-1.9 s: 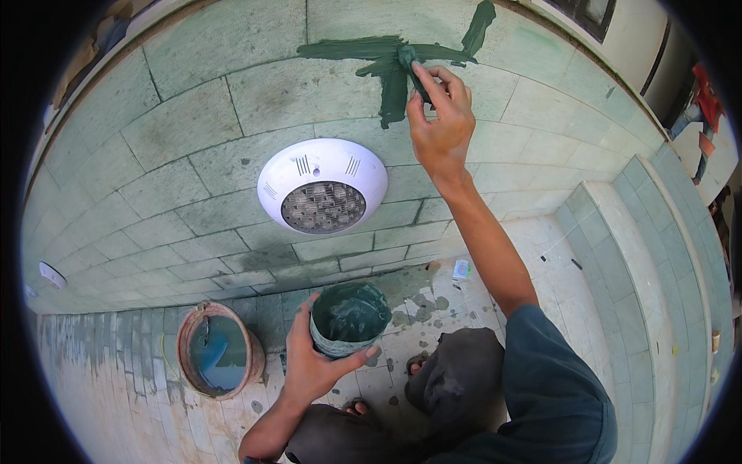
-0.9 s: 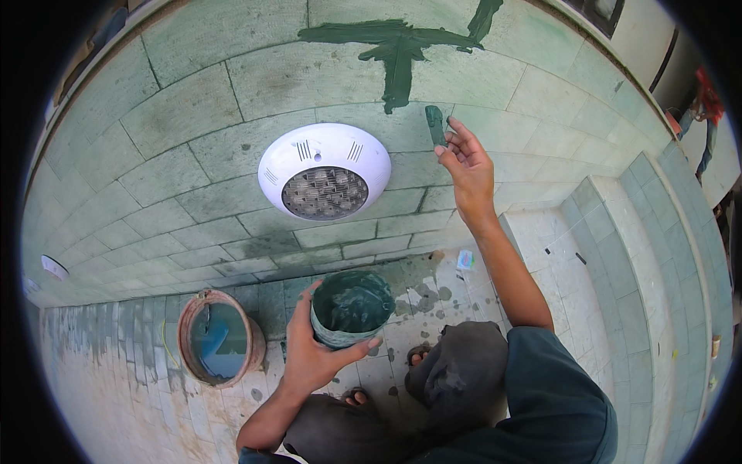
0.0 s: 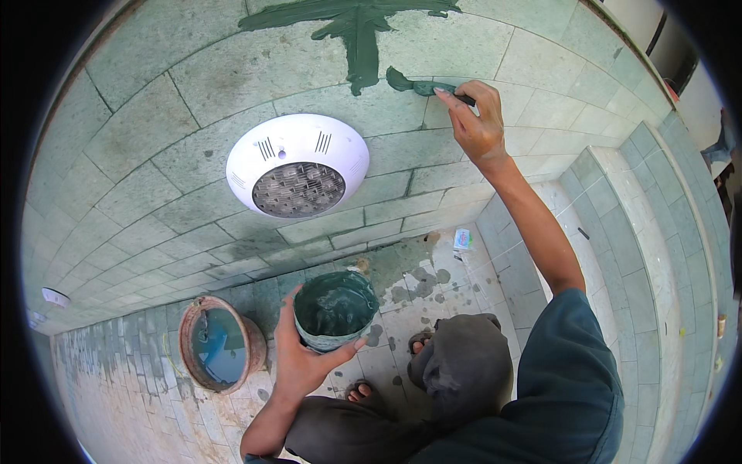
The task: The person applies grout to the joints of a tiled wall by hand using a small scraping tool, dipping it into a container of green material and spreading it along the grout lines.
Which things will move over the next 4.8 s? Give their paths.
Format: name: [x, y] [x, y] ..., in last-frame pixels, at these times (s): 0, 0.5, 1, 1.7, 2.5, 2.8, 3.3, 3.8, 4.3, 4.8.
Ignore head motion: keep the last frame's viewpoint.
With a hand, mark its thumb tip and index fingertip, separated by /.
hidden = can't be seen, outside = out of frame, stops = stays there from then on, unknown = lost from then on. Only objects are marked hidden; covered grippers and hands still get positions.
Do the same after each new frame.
small green-coated grout scraper: [438, 89] [396, 78] [416, 106] [449, 104] [415, 114] [440, 78] [421, 83] [447, 82] [420, 89] [447, 88]
right hand: [452, 103]/[438, 91] [417, 97]/[398, 85] [409, 125]/[420, 98] [443, 119]/[458, 96] [435, 113]/[432, 118] [458, 83]/[452, 80] [443, 100]/[427, 86] [473, 98]/[449, 87] [445, 108]/[423, 95] [455, 114]/[447, 94]

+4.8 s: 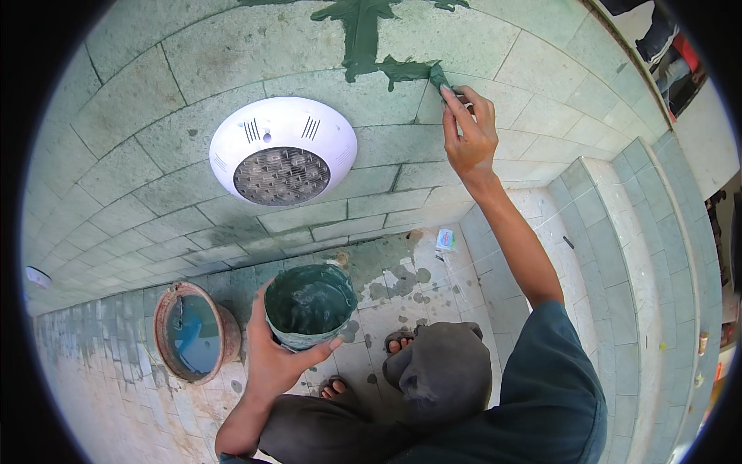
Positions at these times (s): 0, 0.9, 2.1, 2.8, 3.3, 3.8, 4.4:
small green-coated grout scraper: [444, 84] [397, 101] [436, 93] [434, 95] [448, 89] [441, 109] [350, 243]
right hand: [450, 111]/[444, 90] [397, 118]/[399, 99] [433, 114]/[440, 96] [437, 113]/[440, 96] [442, 110]/[449, 92] [437, 127]/[445, 108] [379, 249]/[367, 230]

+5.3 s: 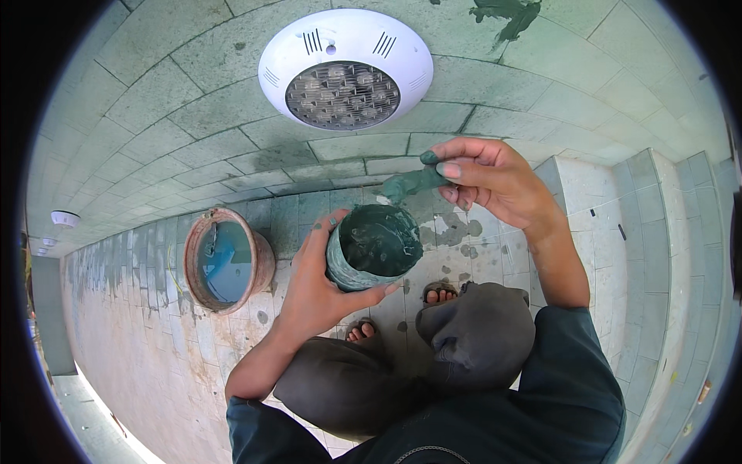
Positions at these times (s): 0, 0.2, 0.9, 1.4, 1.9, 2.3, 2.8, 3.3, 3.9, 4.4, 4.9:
small green-coated grout scraper: [415, 182] [498, 94] [521, 70] [512, 62] [531, 42] [499, 82] [526, 61] [510, 77] [518, 72] [509, 91] [502, 87]
right hand: [444, 167]/[423, 158] [514, 119]/[498, 100] [524, 91]/[530, 76] [510, 86]/[513, 68] [529, 69]/[538, 48] [499, 103]/[504, 85] [530, 85]/[528, 67] [509, 98]/[510, 82] [515, 96]/[520, 79] [509, 108]/[516, 93] [502, 104]/[513, 88]

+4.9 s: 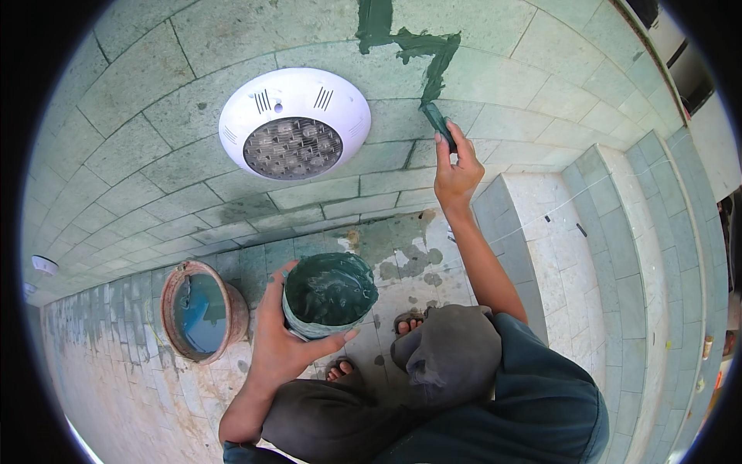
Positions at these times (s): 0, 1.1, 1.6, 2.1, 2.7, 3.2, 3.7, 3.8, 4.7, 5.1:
small green-coated grout scraper: [438, 122] [432, 118] [422, 116] [429, 118] [442, 114] [442, 108] [489, 114] [476, 116] [365, 289] [368, 207]
right hand: [439, 138]/[448, 121] [429, 130]/[438, 116] [429, 130]/[433, 118] [431, 130]/[437, 118] [445, 125]/[452, 118] [450, 113]/[460, 107] [483, 126]/[493, 118] [472, 129]/[484, 119] [379, 287]/[359, 280] [399, 202]/[378, 191]

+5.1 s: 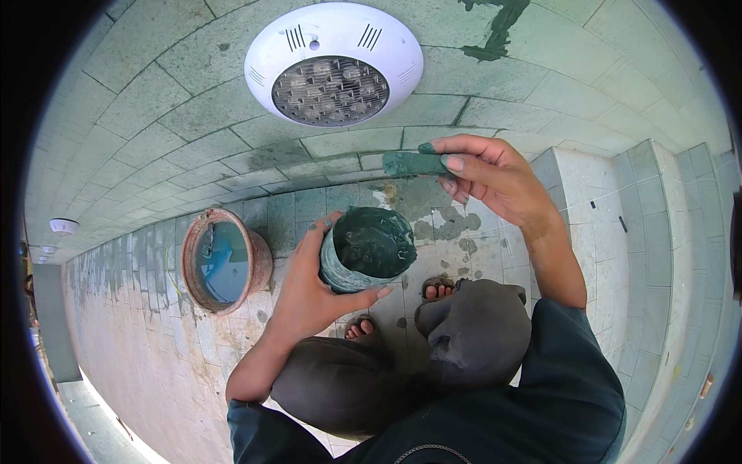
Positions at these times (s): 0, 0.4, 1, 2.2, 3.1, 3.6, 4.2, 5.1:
small green-coated grout scraper: [415, 164] [535, 96] [543, 90] [540, 87] [488, 76] [481, 75] [504, 77] [479, 75]
cup of green grout: [368, 249] [360, 252] [355, 252] stops
right hand: [451, 163]/[427, 147] [531, 114]/[523, 99] [536, 103]/[546, 95] [523, 98]/[535, 87] [483, 94]/[494, 77] [490, 95]/[497, 79] [499, 94]/[509, 81] [482, 89]/[489, 79]

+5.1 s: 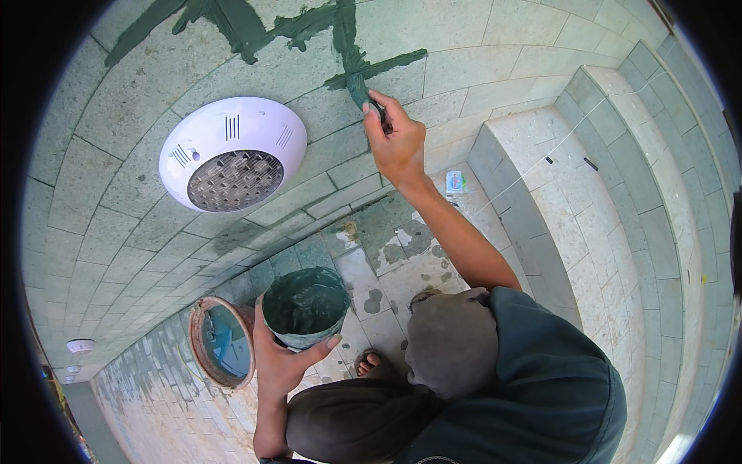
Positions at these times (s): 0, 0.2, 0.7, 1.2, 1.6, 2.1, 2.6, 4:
small green-coated grout scraper: [363, 95] [406, 76] [365, 93] [401, 77] [403, 76] [382, 83] [375, 90] [427, 72]
right hand: [371, 107]/[375, 93] [417, 85]/[418, 76] [368, 106]/[372, 91] [398, 106]/[400, 84] [404, 99]/[407, 80] [395, 105]/[394, 86] [388, 108]/[390, 88] [425, 92]/[429, 77]

